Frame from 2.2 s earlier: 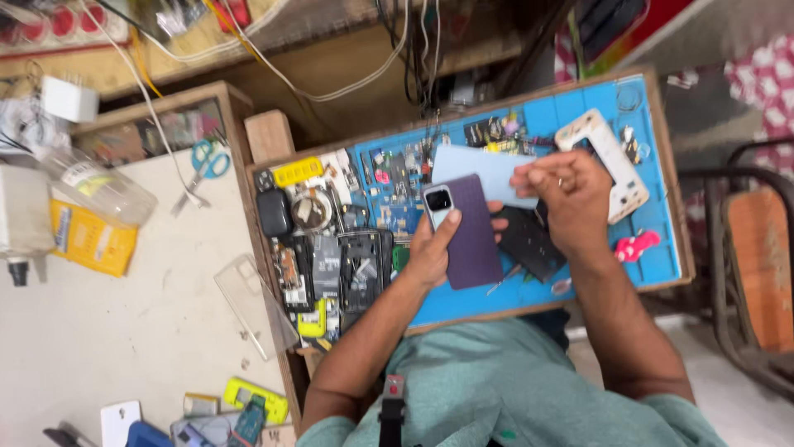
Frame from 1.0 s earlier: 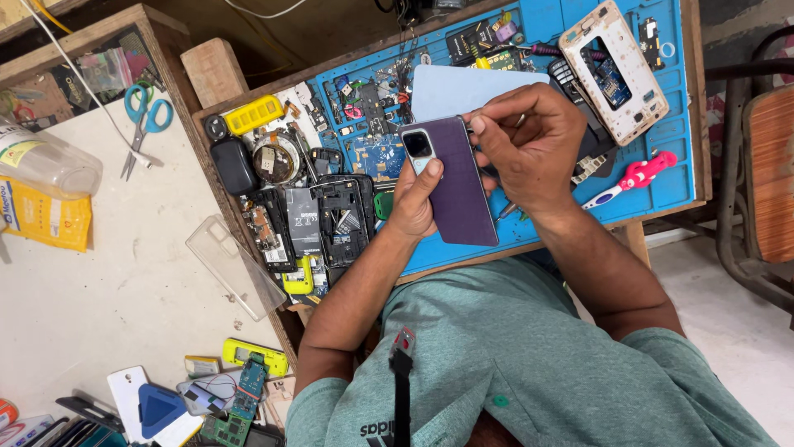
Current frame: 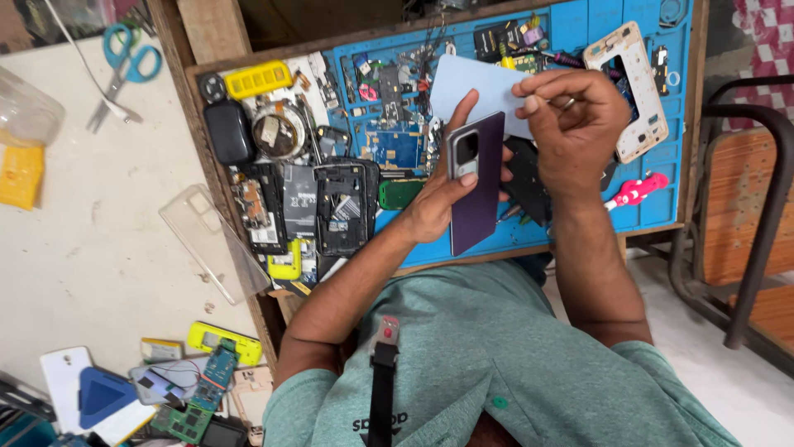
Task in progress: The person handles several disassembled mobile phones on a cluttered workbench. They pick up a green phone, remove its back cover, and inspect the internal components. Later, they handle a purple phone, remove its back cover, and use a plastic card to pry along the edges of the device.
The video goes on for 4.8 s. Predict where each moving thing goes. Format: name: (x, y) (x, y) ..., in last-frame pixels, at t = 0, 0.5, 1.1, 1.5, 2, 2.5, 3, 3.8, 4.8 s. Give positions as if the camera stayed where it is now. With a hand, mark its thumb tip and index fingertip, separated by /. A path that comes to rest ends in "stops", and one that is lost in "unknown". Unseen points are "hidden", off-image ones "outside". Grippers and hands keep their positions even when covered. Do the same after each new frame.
purple smartphone: (475, 183) (463, 197) (459, 198) (458, 201) (456, 209) (459, 213) (453, 211) (453, 212) (443, 207)
left hand: (475, 175)/(470, 96) (481, 175)/(493, 122) (475, 166)/(497, 132) (481, 175)/(494, 135) (482, 197)/(495, 146) (483, 203)/(499, 151) (480, 199)/(497, 149) (480, 197)/(496, 155) (474, 190)/(493, 156)
right hand: (527, 92)/(543, 90) (506, 119)/(509, 104) (500, 121)/(499, 119) (493, 125)/(504, 129) (501, 139)/(509, 140) (516, 149)/(513, 146) (507, 151)/(504, 147) (504, 149)/(496, 146) (498, 153)/(497, 147)

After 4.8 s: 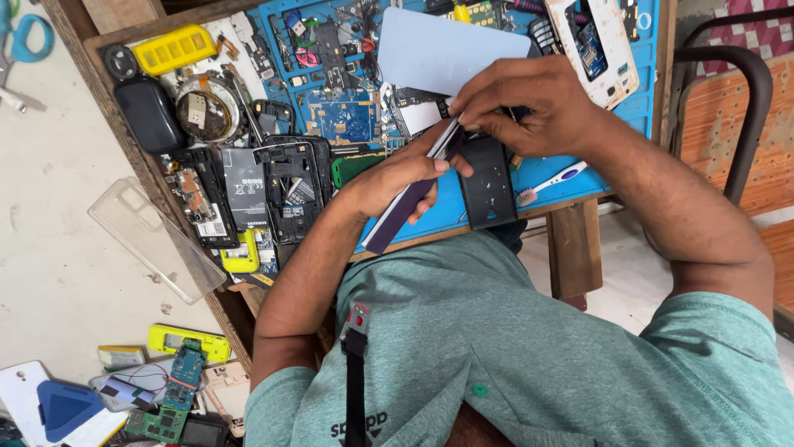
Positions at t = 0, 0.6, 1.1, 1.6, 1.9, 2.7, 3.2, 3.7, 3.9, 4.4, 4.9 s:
purple smartphone: (413, 186) (401, 153) (399, 152) (397, 148) (393, 142) (386, 5) (361, 24) (363, 22) (366, 26) (346, 49) (342, 59)
light blue plastic card: (453, 53) (453, 4) outside outside outside outside outside outside outside (456, 25) (459, 31)
left hand: (444, 164)/(463, 124) (437, 121)/(460, 83) (431, 122)/(459, 88) (428, 95)/(461, 98) (373, 63)/(451, 75) (447, 41)/outside (424, 29)/outside (421, 25)/outside (423, 25)/outside (396, 50)/(384, 22) (385, 62)/(373, 38)
right hand: (467, 121)/(466, 116) (471, 85)/(473, 78) (467, 85)/(471, 76) (465, 77)/(467, 67) (462, 68)/(467, 62) (485, 29)/(497, 21) (466, 37)/(466, 19) (475, 33)/(470, 18) (476, 34)/(478, 21) (454, 72)/(456, 65) (453, 88)/(455, 81)

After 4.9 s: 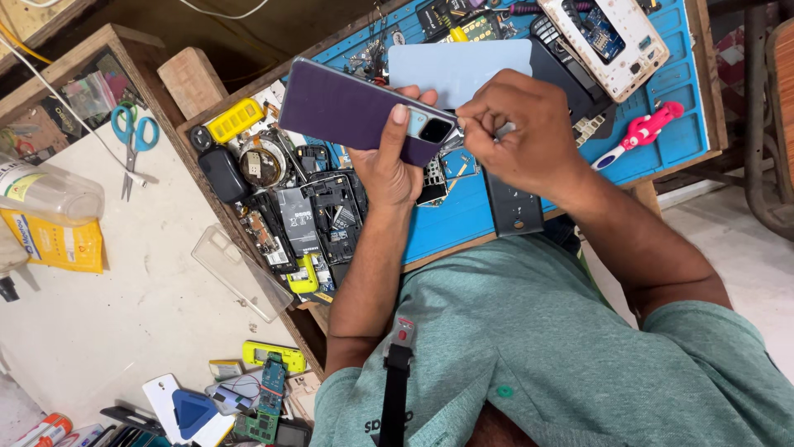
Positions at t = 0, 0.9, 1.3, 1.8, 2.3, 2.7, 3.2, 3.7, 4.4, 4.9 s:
purple smartphone: (366, 113) (364, 137) (367, 143) (375, 133) (368, 123) (367, 131) (366, 126) (379, 119) (382, 115) (371, 120)
left hand: (401, 108)/(390, 91) (402, 127)/(388, 115) (410, 128)/(395, 117) (420, 127)/(411, 116) (409, 124)/(404, 114) (405, 132)/(397, 118) (399, 127)/(397, 116) (407, 116)/(403, 101) (414, 112)/(413, 101) (398, 118)/(398, 106)
right hand: (463, 120)/(463, 114) (464, 137)/(459, 127) (463, 133)/(462, 130) (468, 128)/(466, 128) (466, 138)/(458, 130) (461, 149)/(459, 140) (460, 139)/(454, 131) (471, 130)/(469, 127) (475, 130)/(466, 123) (464, 128)/(456, 120)

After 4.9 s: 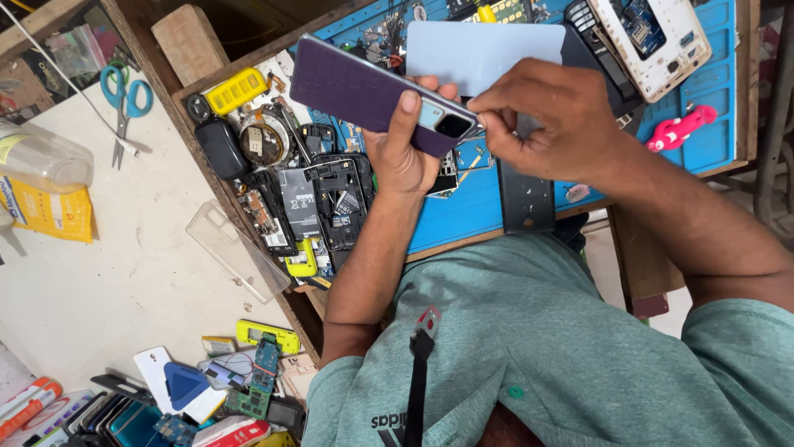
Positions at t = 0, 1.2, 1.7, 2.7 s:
purple smartphone: (382, 97) (372, 129) (373, 128) (327, 111)
light blue plastic card: (484, 57) (490, 55) (485, 60) (536, 23)
left hand: (412, 97)/(412, 83) (418, 135)/(402, 118) (422, 130)/(402, 114) (366, 108)/(350, 89)
right hand: (484, 112)/(477, 104) (472, 139)/(475, 134) (470, 138)/(470, 129) (559, 97)/outside

